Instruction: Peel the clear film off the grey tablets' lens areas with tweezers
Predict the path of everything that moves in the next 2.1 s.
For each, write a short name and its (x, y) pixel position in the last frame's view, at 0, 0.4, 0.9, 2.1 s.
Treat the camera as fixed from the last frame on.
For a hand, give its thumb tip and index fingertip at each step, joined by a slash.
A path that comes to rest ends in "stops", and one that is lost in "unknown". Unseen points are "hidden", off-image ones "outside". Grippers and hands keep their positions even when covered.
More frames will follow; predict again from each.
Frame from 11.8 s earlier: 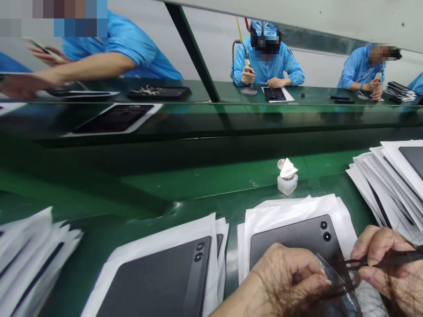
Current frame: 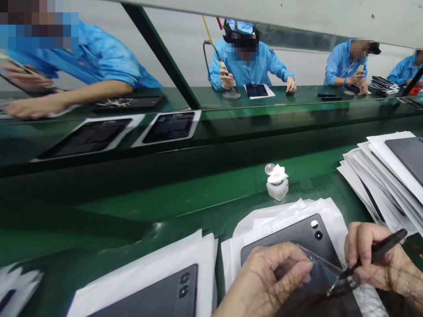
black tweezers: (370, 257) (347, 212) stops
left hand: (314, 262)/(309, 281) (314, 271)/(309, 290) (320, 268)/(317, 290) (311, 278)/(313, 294)
right hand: (349, 276)/(365, 270) (329, 215)/(339, 218) (326, 216)/(336, 218) (331, 216)/(338, 215)

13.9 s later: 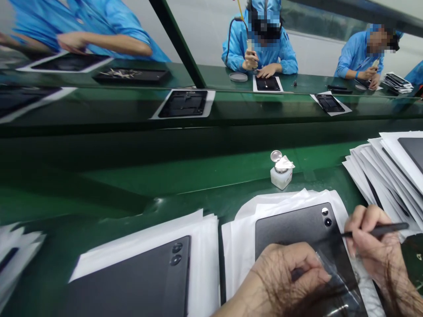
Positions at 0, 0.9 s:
black tweezers: (377, 231) (353, 209)
left hand: (327, 275)/(317, 291) (328, 284)/(329, 287)
right hand: (353, 232)/(365, 234) (339, 205)/(349, 210)

